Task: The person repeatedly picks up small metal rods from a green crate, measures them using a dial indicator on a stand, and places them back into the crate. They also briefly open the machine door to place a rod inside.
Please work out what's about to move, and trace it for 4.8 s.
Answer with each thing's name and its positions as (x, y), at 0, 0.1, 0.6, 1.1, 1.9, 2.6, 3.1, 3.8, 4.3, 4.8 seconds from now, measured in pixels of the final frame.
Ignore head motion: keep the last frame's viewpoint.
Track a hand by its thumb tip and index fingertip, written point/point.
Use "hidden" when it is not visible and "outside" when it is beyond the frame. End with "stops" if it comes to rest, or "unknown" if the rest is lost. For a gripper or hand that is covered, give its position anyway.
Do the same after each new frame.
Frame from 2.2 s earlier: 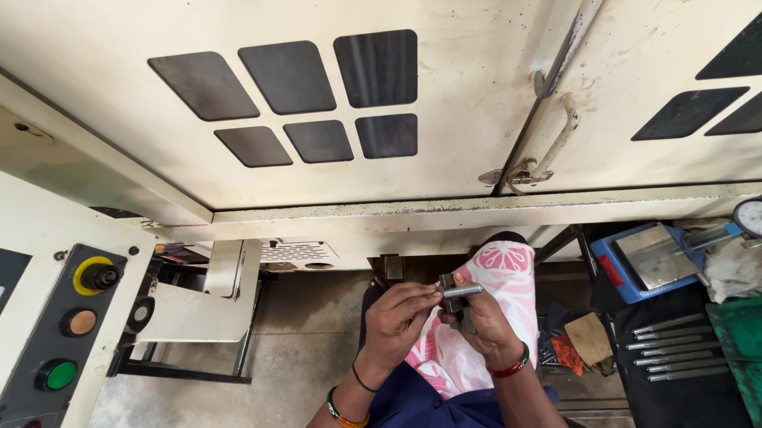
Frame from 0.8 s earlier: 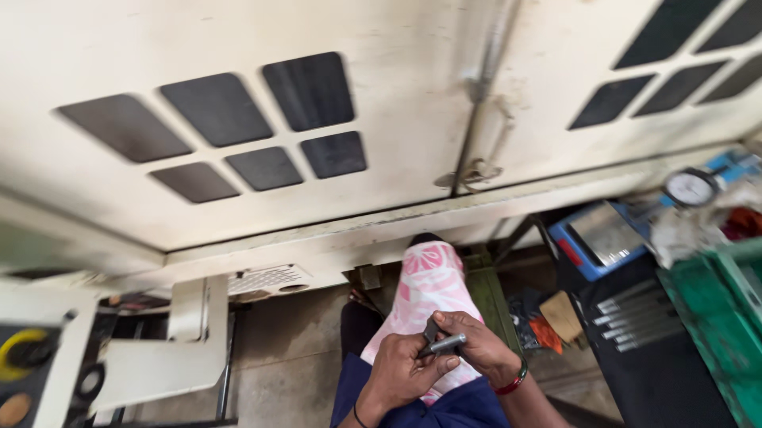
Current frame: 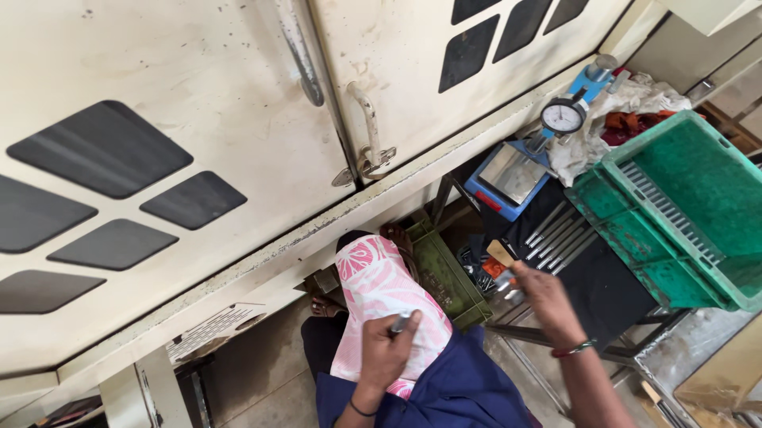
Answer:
shiny steel rod: (399, 325) (383, 323) (389, 301) (424, 270) (533, 162) (527, 166) (531, 160) (534, 155) stops
U-shaped metal snap gauge: (505, 281) (535, 280) (560, 283) (586, 287) stops
left hand: (417, 316)/(402, 344) (402, 315)/(388, 347) (408, 308)/(397, 326) (423, 313)/(417, 280) (350, 34)/(322, 31) (350, 40)/(323, 43) (349, 41)/(322, 44) (346, 45)/(320, 52) (347, 42)/(320, 46) (342, 41)/(316, 45)
right hand: (519, 265)/(509, 283) (543, 266)/(546, 282) (532, 259)/(539, 251) (427, 273)/(412, 273) (515, 178)/(523, 169) (508, 185)/(516, 177) (512, 179)/(520, 171) (515, 171)/(525, 170) (514, 169)/(524, 165) (514, 167)/(523, 164)

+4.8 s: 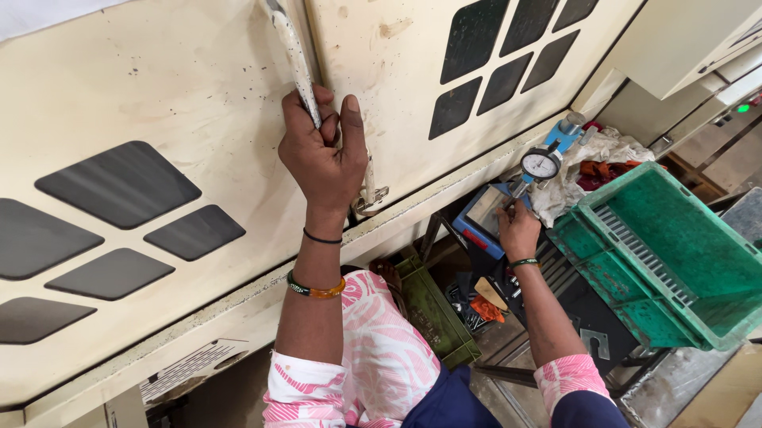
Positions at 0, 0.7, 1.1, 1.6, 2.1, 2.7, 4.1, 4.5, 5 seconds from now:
shiny steel rod: (517, 194) (530, 197) (558, 225) (703, 233) hidden hidden hidden hidden hidden
dull steel rod: hidden hidden hidden hidden hidden hidden hidden (537, 242) (482, 248)
left hand: (351, 95)/(327, 98) (348, 99)/(326, 104) (342, 99)/(319, 109) (342, 99)/(315, 108) (347, 98)/(315, 104) (340, 97)/(313, 106) (346, 97)/(324, 111) (352, 98)/(329, 103) (342, 87)/(298, 55)
right hand: (499, 209)/(508, 207) (521, 207)/(526, 203) (560, 221)/(557, 218) (702, 223)/(724, 223) (643, 278)/(649, 292) (664, 263)/(657, 256) (526, 252)/(545, 255) (523, 245)/(529, 254) (463, 211)/(471, 240)

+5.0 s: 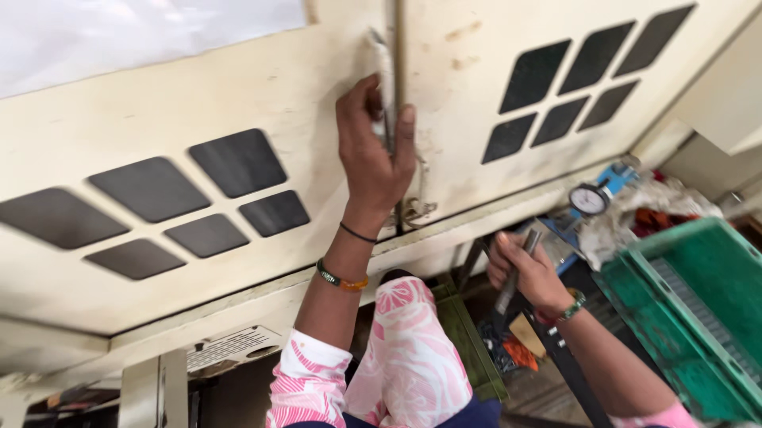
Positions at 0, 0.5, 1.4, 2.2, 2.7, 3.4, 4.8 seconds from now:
dull steel rod: (517, 272) (424, 122) (430, 135) (429, 139) stops
left hand: (408, 107)/(377, 80) (455, 56)/(418, 70) (446, 41)/(424, 68) stops
right hand: (502, 234)/(507, 263) (400, 105)/(391, 118) (409, 120)/(401, 129) stops

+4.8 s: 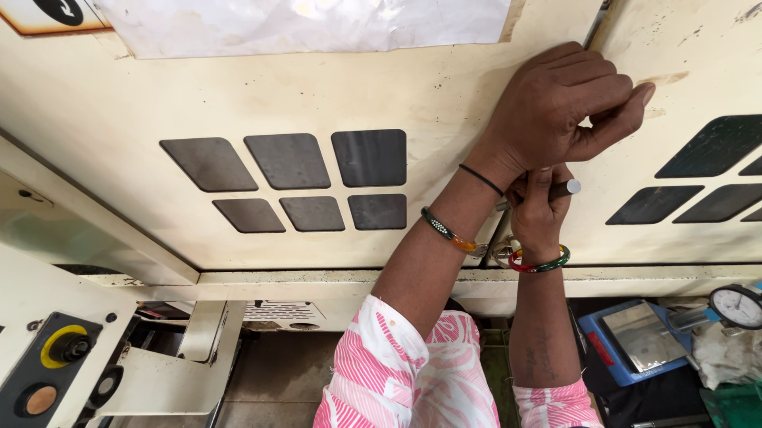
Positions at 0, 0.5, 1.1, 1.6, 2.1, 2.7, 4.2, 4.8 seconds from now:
left hand: (647, 92)/(606, 119) (645, 94)/(606, 117) (641, 93)/(606, 116) (641, 93)/(605, 117) (637, 90)/(600, 116) (633, 90)/(600, 113) (629, 86)/(589, 113) (625, 86)/(588, 112)
right hand: (547, 165)/(529, 173) (545, 165)/(527, 172) (543, 165)/(526, 175) (542, 165)/(523, 175) (539, 163)/(522, 168) (536, 163)/(518, 169) (532, 161)/(513, 169) (531, 161)/(512, 168)

